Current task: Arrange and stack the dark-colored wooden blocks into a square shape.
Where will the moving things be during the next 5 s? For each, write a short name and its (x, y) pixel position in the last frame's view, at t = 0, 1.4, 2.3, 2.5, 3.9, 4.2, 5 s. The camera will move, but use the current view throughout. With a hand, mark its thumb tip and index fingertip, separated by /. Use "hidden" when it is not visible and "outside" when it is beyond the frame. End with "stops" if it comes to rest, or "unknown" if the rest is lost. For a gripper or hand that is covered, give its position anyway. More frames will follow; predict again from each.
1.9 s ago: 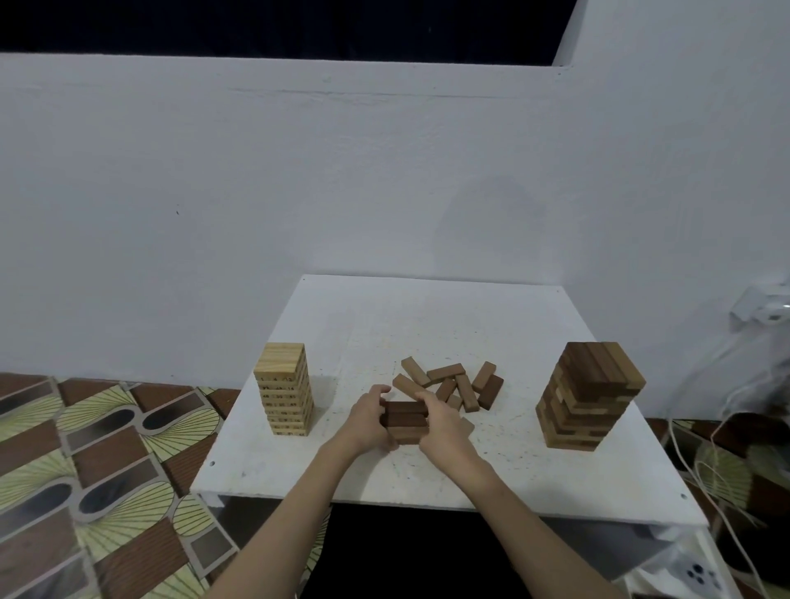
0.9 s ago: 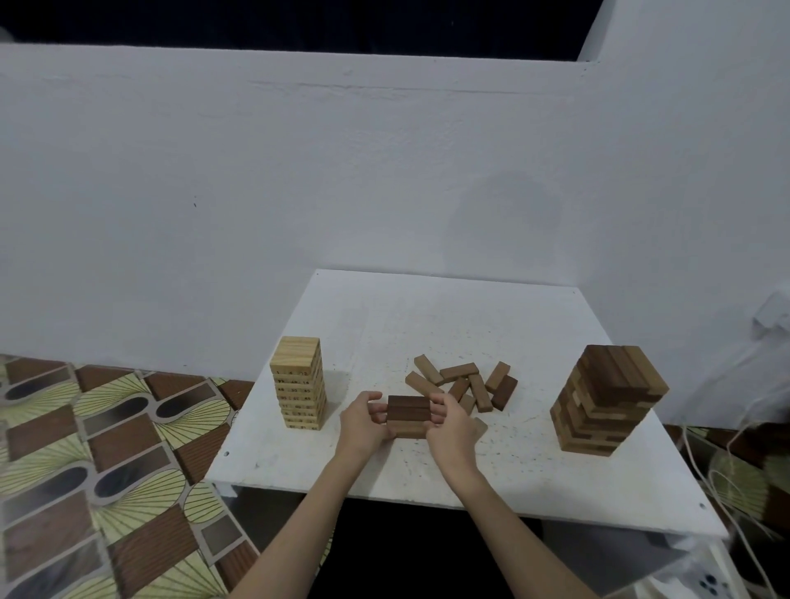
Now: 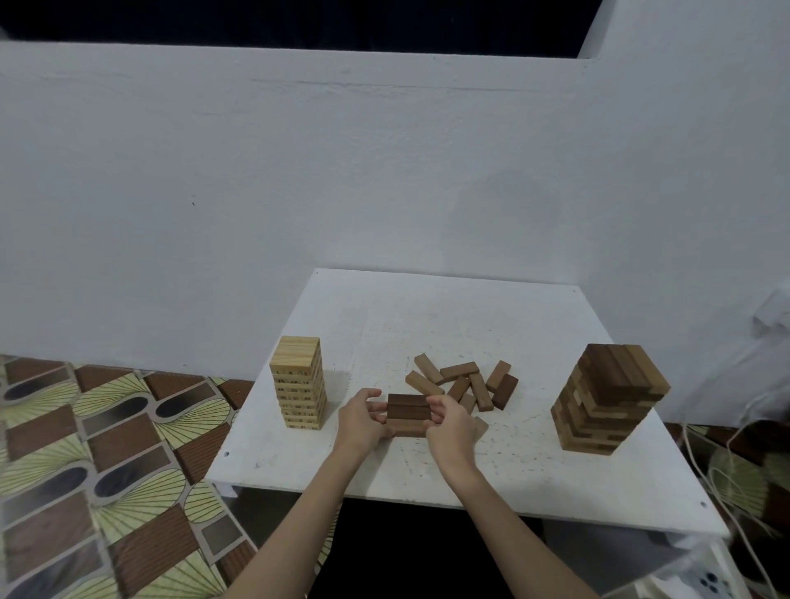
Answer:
row of three dark brown wooden blocks: (409, 414) (409, 413) (407, 407) (415, 381) (632, 356) stops
left hand: (393, 433)/(378, 396) (391, 432)/(378, 391) (390, 431)/(374, 388) (401, 404)/(381, 360) (632, 374)/(589, 325) (633, 373)/(590, 325) (638, 408)/(604, 313)
right hand: (437, 427)/(429, 402) (438, 424)/(430, 400) (435, 419)/(431, 393) (442, 392)/(443, 367) (664, 373)/(666, 344) (663, 371)/(665, 343) (664, 401)/(627, 301)

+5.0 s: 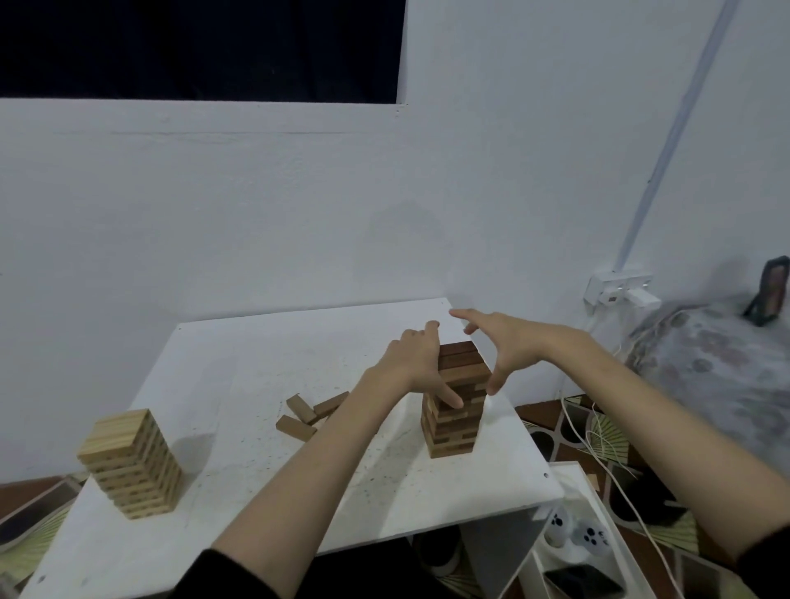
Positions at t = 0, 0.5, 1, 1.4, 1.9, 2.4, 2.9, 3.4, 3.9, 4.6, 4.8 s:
left hand: (466, 406)/(436, 325) (460, 399)/(434, 324) (417, 329)/(402, 316) (448, 350)/(422, 339) (447, 345)/(423, 339) (457, 382)/(413, 319) (454, 396)/(427, 324) (413, 337)/(411, 325) (458, 359)/(423, 343) (389, 347)/(391, 337) (349, 381)/(355, 370)
right hand: (486, 394)/(451, 311) (482, 393)/(445, 320) (496, 302)/(492, 296) (497, 339)/(474, 334) (498, 340)/(477, 331) (480, 388)/(471, 314) (481, 394)/(449, 320) (496, 313)/(488, 308) (501, 341)/(474, 338) (506, 321)/(509, 317) (480, 354)/(475, 337)

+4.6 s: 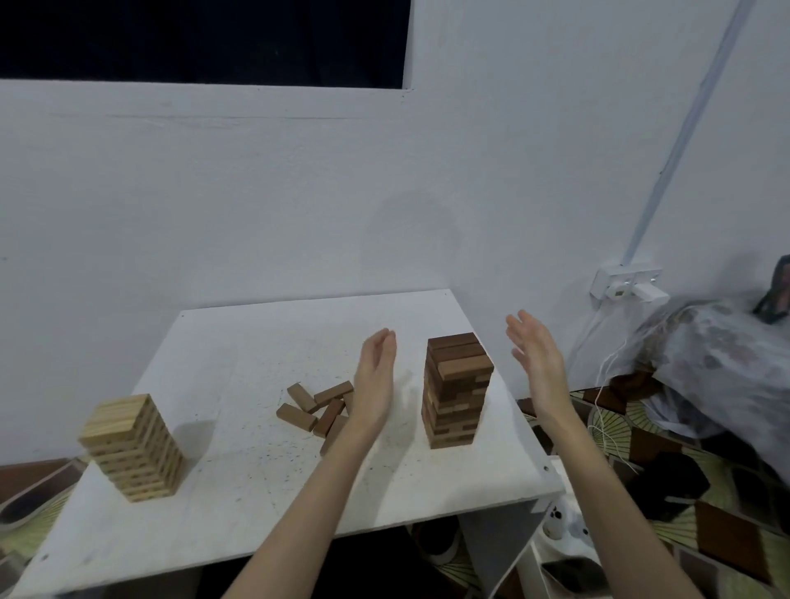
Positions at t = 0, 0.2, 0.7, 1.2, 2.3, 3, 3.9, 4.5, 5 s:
row of three reddish-brown wooden blocks: (332, 430) (332, 430) (332, 430) (324, 434) (291, 452) (298, 447) stops
left hand: (388, 337)/(391, 326) (348, 370)/(354, 359) (305, 437)/(318, 420) (316, 423)/(324, 405) (312, 484)/(306, 404) (314, 475)/(314, 404) (317, 477)/(311, 406) stops
right hand: (508, 312)/(512, 308) (481, 345)/(476, 328) (349, 441)/(352, 430) (351, 442)/(373, 422) (327, 488)/(315, 392) (314, 484)/(315, 396) (319, 479)/(319, 396) (314, 478)/(313, 399) (311, 479)/(308, 398)

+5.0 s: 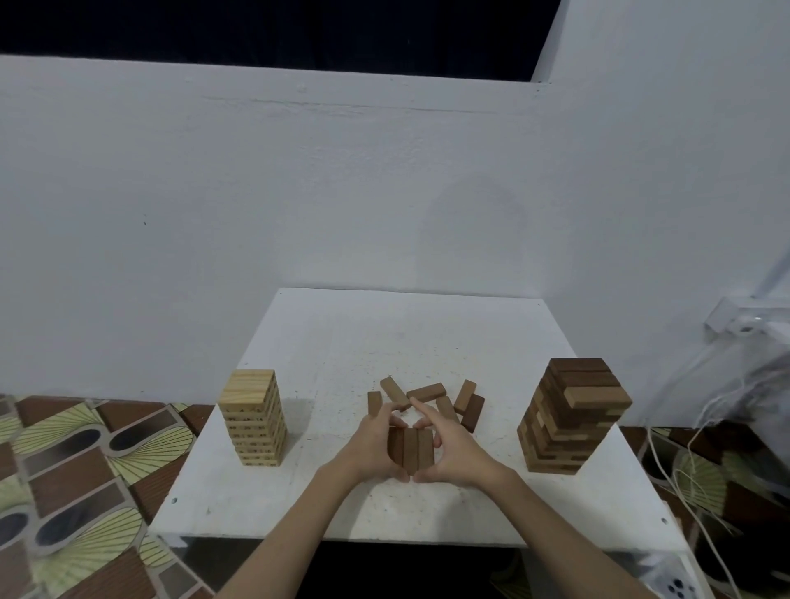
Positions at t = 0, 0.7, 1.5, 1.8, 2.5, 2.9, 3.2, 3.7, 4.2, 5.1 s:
row of three reddish-brown wooden blocks: (411, 450) (487, 366) (599, 371) (598, 373) (596, 374) (594, 374) (599, 375) (600, 377) (593, 372) (590, 376)
left hand: (411, 479)/(404, 407) (492, 395)/(466, 307) (618, 398)/(577, 317) (613, 406)/(571, 313) (593, 411)/(555, 321) (593, 410)/(556, 320) (582, 327)/(531, 305) (601, 364)/(558, 334) (612, 371)/(550, 303) (613, 415)/(578, 324)
right hand: (410, 479)/(410, 395) (490, 397)/(485, 298) (609, 402)/(585, 320) (613, 408)/(588, 316) (618, 412)/(585, 321) (600, 410)/(566, 320) (633, 331)/(628, 300) (657, 356)/(603, 343) (626, 397)/(628, 311) (613, 413)/(584, 318)

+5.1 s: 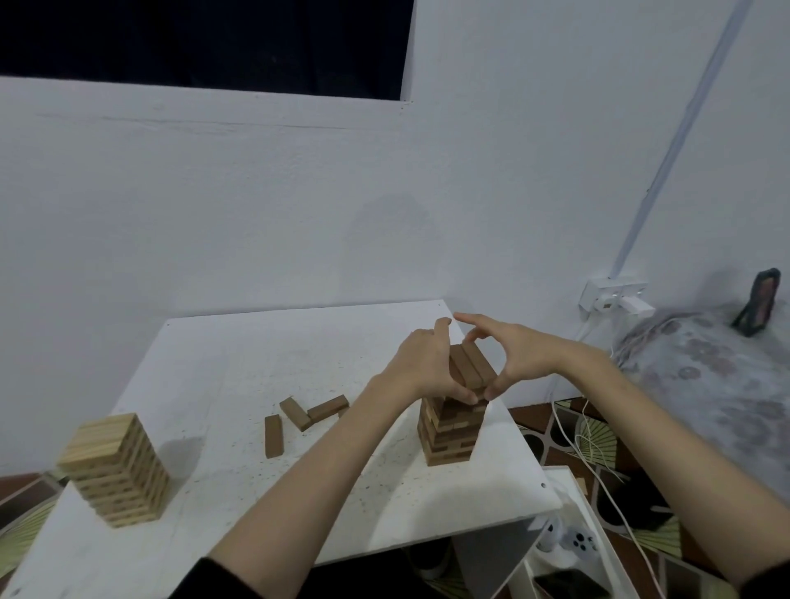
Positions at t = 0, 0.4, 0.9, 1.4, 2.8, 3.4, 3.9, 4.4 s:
row of three medium brown wooden blocks: (296, 416) (296, 416) (296, 416) (296, 416) (282, 416) (264, 438) (271, 451) (276, 448)
left hand: (480, 400)/(449, 320) (473, 401)/(439, 314) (472, 402)/(434, 309) (309, 374)/(307, 362) (265, 430)/(260, 409) (241, 450)/(241, 430) (244, 450)/(245, 429) (269, 466)/(256, 438)
right hand: (482, 397)/(455, 314) (480, 399)/(452, 314) (472, 396)/(446, 310) (366, 377)/(360, 355) (294, 429)/(320, 383) (286, 462)/(290, 385) (316, 433)/(324, 405) (311, 451)/(316, 416)

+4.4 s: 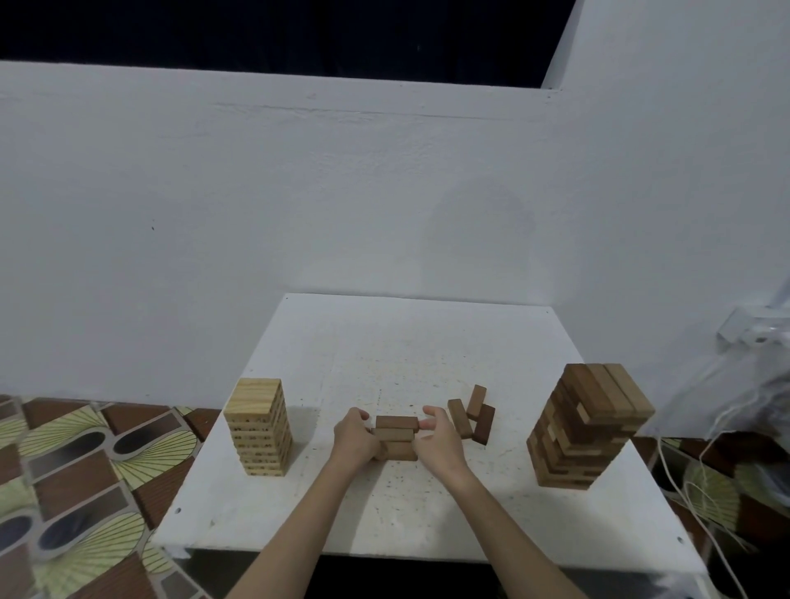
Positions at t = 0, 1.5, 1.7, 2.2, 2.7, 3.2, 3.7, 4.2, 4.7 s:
row of three medium brown wooden blocks: (396, 437) (397, 434) (402, 407) (509, 324) (615, 369) (617, 379) stops
left hand: (377, 449)/(364, 420) (382, 449)/(378, 428) (388, 423)/(383, 401) (490, 344)/(480, 313) (602, 390)/(577, 360) (609, 398)/(578, 370) (613, 400)/(580, 374) (622, 426)/(578, 319) (606, 422)/(584, 331)
right hand: (418, 444)/(422, 410) (419, 446)/(423, 421) (424, 419)/(429, 395) (538, 334)/(542, 305) (641, 381)/(644, 348) (643, 390)/(643, 359) (644, 391)/(641, 361) (651, 422)/(614, 320) (641, 422)/(596, 331)

